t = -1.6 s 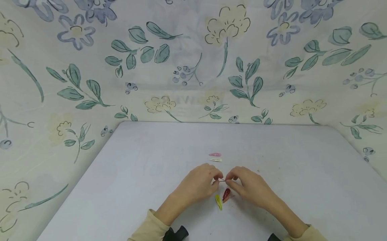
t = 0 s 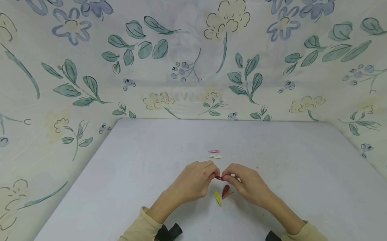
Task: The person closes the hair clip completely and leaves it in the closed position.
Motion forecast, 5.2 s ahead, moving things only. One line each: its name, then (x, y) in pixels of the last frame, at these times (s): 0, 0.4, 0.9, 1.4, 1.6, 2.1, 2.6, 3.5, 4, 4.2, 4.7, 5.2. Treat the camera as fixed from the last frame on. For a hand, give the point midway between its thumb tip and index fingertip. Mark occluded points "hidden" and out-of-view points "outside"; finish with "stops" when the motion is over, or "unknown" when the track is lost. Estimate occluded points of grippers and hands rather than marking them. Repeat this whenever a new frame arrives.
red snap hair clip: (220, 178) (220, 176) (220, 175) (221, 173) (222, 170) (220, 152) (216, 150) (217, 160) stops
left hand: (205, 175) (207, 174) (209, 175) (207, 172) (208, 169) (207, 153) (204, 150) (203, 159) stops
right hand: (213, 178) (214, 175) (214, 175) (214, 174) (215, 172) (213, 154) (210, 151) (210, 159) stops

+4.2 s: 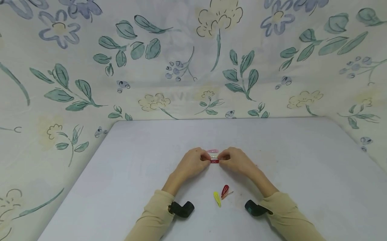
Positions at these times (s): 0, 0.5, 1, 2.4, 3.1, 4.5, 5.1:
yellow snap hair clip: (217, 199) (217, 199) (217, 199) (218, 198) (217, 198) (218, 180) (219, 172)
left hand: (199, 161) (199, 160) (199, 160) (206, 195) (204, 195) (201, 177) (202, 170)
right hand: (210, 160) (210, 160) (211, 160) (211, 188) (212, 198) (212, 181) (213, 173)

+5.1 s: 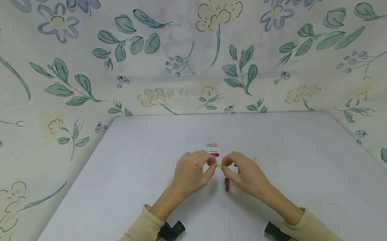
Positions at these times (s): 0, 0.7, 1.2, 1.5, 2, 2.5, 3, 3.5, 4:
left hand: (203, 163) (205, 165) (205, 166) (206, 167) (205, 168) (205, 169) stops

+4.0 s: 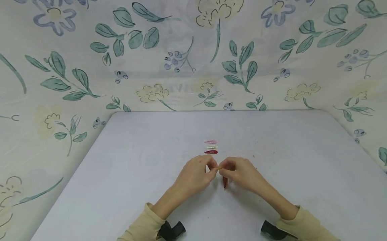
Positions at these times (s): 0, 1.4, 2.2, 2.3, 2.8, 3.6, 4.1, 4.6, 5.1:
yellow snap hair clip: (218, 168) (221, 135) (225, 140) stops
left hand: (205, 169) (210, 136) (212, 140) (212, 140) (211, 141) (211, 137) (207, 138) (206, 162) (212, 183)
right hand: (209, 170) (215, 137) (217, 139) (218, 140) (218, 141) (219, 140) (220, 152) (216, 168) (218, 177)

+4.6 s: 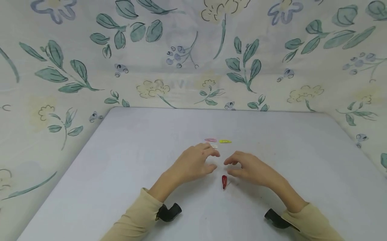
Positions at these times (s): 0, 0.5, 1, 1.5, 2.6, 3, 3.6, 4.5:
red snap hair clip: (224, 181) (224, 181) (223, 184) (224, 186) (221, 182) (224, 177) (224, 169) (223, 162)
left hand: (206, 161) (212, 183) (213, 187) (213, 187) (211, 183) (214, 176) (213, 168) (208, 162)
right hand: (217, 168) (218, 177) (220, 181) (220, 183) (221, 185) (217, 179) (215, 166) (217, 164)

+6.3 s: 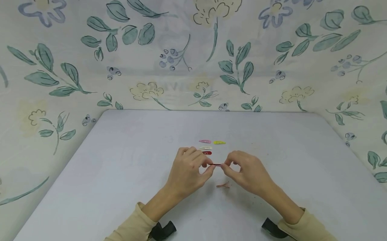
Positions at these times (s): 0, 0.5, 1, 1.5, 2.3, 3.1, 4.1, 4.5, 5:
red snap hair clip: (216, 164) (216, 167) (217, 161) (216, 162) (217, 161) (216, 163) (223, 146) (225, 142) (224, 142)
left hand: (201, 164) (201, 167) (199, 165) (200, 164) (202, 162) (203, 162) (212, 146) (211, 140) (209, 142)
right hand: (214, 166) (214, 169) (206, 177) (209, 166) (210, 163) (210, 165) (215, 147) (218, 143) (219, 142)

